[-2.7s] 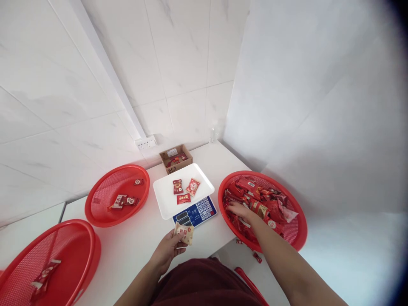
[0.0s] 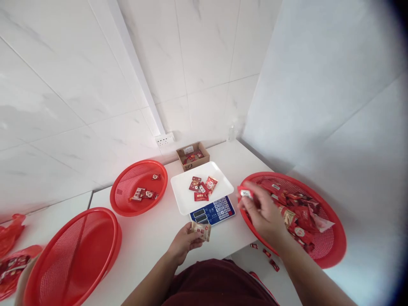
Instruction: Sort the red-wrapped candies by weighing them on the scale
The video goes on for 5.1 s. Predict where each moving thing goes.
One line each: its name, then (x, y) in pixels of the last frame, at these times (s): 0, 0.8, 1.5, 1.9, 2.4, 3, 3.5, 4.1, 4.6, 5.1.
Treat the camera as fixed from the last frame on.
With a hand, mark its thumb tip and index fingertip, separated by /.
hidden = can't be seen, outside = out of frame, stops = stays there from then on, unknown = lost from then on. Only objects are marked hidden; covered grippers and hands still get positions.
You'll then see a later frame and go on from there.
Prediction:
beige snack packet: (201, 230) (206, 243) (211, 243) (220, 241) (239, 243) (218, 243) (204, 249) (198, 238) (182, 225) (200, 238)
small red candy with round logo: hidden hidden hidden hidden (296, 218) (296, 227) (297, 236) (215, 183) (203, 181) (203, 181)
left hand: (203, 232)/(201, 227) (208, 238)/(207, 239) (214, 238)/(212, 239) (223, 237)/(220, 238) (242, 238)/(237, 240) (220, 241)/(217, 239) (206, 245)/(206, 245) (199, 234)/(198, 235) (182, 222)/(179, 223) (201, 237)/(196, 236)
right hand: (247, 200)/(242, 183) (273, 224)/(270, 206) (267, 215)/(261, 206) (300, 232)/(296, 225) (293, 219)/(287, 214) (282, 236)/(288, 231) (296, 227)/(298, 216) (214, 182)/(212, 177) (254, 232)/(253, 221) (245, 239)/(244, 227)

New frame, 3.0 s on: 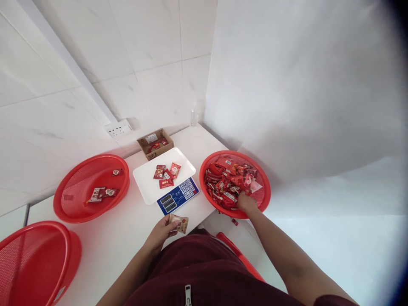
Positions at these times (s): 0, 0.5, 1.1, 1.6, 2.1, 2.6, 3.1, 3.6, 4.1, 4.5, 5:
beige snack packet: (179, 224) (168, 232) (162, 224) (145, 217) (162, 224) (189, 227) (213, 201) (213, 201) (214, 201) (185, 225) (185, 227)
small red candy with round logo: (238, 193) (239, 199) (174, 170) (162, 169) stops
left hand: (180, 221)/(179, 220) (169, 228)/(171, 228) (161, 220)/(162, 222) (143, 214)/(142, 216) (163, 223)/(159, 223) (181, 226)/(180, 221) (173, 186)/(167, 169) (175, 179)/(171, 167) (141, 182)/(141, 177) (177, 229)/(180, 218) (182, 227)/(179, 229)
right hand: (233, 202)/(237, 197) (240, 193)/(242, 184) (175, 169)/(174, 164) (211, 204)/(211, 196) (203, 213)/(203, 203) (190, 224)/(193, 230) (215, 200)/(215, 204) (214, 198)/(214, 202) (216, 200)/(216, 203) (187, 224)/(187, 228) (185, 227)/(188, 232)

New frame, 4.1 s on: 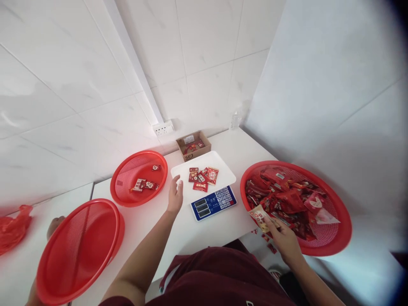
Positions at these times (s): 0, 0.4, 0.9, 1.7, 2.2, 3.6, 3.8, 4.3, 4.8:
beige snack packet: (261, 218) (228, 238) (228, 240) (227, 233) (213, 211) (197, 170) (197, 170) (203, 171) (203, 172)
left hand: (182, 180)/(181, 176) (220, 240)/(220, 227) (226, 240)/(221, 241) (228, 237)/(220, 233) (210, 211)/(205, 212) (197, 171)/(194, 168) (198, 173)/(196, 167) (202, 170)/(202, 171) (213, 172)/(210, 171)
right hand: (264, 218)/(262, 221) (231, 238)/(229, 242) (230, 241)/(230, 246) (229, 233)/(234, 242) (238, 220)/(239, 228) (250, 212)/(249, 214) stops

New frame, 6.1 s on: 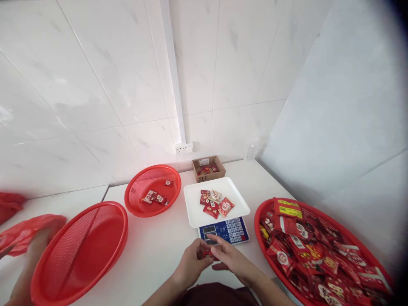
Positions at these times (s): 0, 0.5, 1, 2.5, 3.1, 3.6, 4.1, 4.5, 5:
beige snack packet: (215, 196) (215, 196) (215, 196) (215, 196) (215, 196) (216, 194) (208, 186) (190, 189) (166, 194)
dark red snack packet: (205, 197) (205, 197) (205, 197) (205, 197) (205, 197) (205, 194) (183, 195) (165, 195) (152, 201)
small red candy with round logo: (208, 252) (267, 255) hidden hidden hidden hidden hidden hidden hidden
small red plastic basket: (153, 190) (153, 190) (156, 209) (145, 197) (158, 197) (160, 194) stops
left hand: (215, 259)/(210, 253) (152, 204)/(133, 203) (133, 220)/(122, 207) (146, 219)/(144, 215) (177, 212)/(176, 205) (223, 207)/(220, 196) (209, 195)/(212, 192) (189, 192)/(185, 187) (231, 208)/(225, 199)
right hand: (211, 247)/(205, 237) (266, 252)/(261, 248) (272, 260)/(266, 255) (275, 262)/(269, 257) stops

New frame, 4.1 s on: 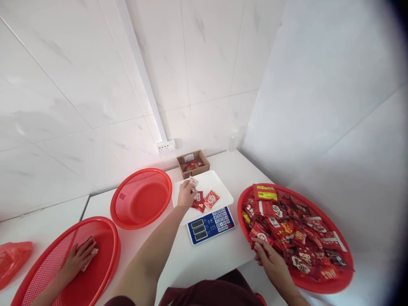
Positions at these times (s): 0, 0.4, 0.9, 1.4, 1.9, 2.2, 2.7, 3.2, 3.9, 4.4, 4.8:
beige snack packet: (193, 182) (175, 188) (151, 197) stops
dark red snack packet: (167, 195) (147, 199) (131, 208) stops
red and white snack packet: (211, 200) (211, 200) (213, 196) (201, 189) (166, 198) (141, 205) stops
red packet with white lettering: (198, 207) (198, 207) (198, 207) (198, 207) (198, 207) (200, 210) (130, 200) stops
small red candy with round logo: hidden hidden hidden hidden hidden hidden hidden (207, 201) (196, 195) stops
red and yellow snack packet: (285, 230) (285, 230) (285, 230) (285, 230) (285, 230) (285, 230) (285, 230) (285, 230) (285, 230) (303, 231) (241, 232)
left hand: (194, 192)/(196, 188) (173, 192)/(170, 187) (216, 201)/(210, 193) (201, 192)/(200, 191) (160, 189)/(152, 183) (197, 214)/(207, 208) (166, 207)/(160, 196) (145, 223)/(142, 215) (207, 245)/(211, 240) (206, 248)/(209, 244) (236, 240)/(235, 227)
right hand: (255, 243)/(250, 240) (255, 243)/(250, 240) (255, 243)/(250, 241) (255, 243)/(250, 241) (255, 243)/(250, 240) (255, 243)/(250, 240) (252, 242)/(251, 239) (214, 208)/(218, 192) (278, 236)/(291, 221) (302, 236)/(299, 222) (243, 238)/(238, 224)

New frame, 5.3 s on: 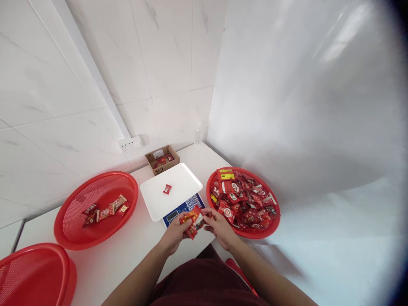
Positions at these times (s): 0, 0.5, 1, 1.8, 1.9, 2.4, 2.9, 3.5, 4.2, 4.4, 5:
red and yellow snack packet: (193, 221) (162, 188) (162, 188) (162, 188) (162, 188) (162, 188) (162, 188) (162, 188) (161, 187) (165, 184) (165, 184)
small yellow candy: (214, 199) (214, 199) (214, 199) (216, 195) (216, 195) (217, 192) (176, 195) (173, 190) stops
small bright red candy: hidden hidden hidden hidden hidden hidden (204, 205) (189, 201) (183, 191) stops
red and black candy packet: hidden hidden hidden hidden hidden hidden (212, 219) (184, 217) (194, 202) (193, 201) (169, 197)
left hand: (193, 217)/(192, 215) (173, 207)/(166, 204) (179, 221)/(178, 219) (182, 226)/(180, 226) (182, 226)/(180, 226) (191, 219)/(190, 216) (174, 194)/(174, 193) (184, 210)/(182, 209) (171, 200)/(165, 187) (172, 194)/(169, 184) (173, 203)/(168, 192)
right hand: (203, 216)/(202, 212) (237, 207)/(235, 206) (238, 208)/(235, 206) (216, 198)/(212, 193) (217, 198)/(213, 194) (226, 195)/(225, 188) (201, 207)/(203, 206) (188, 200)/(188, 201) (191, 203)/(192, 191) (188, 199)/(192, 192) (183, 199)/(188, 187)

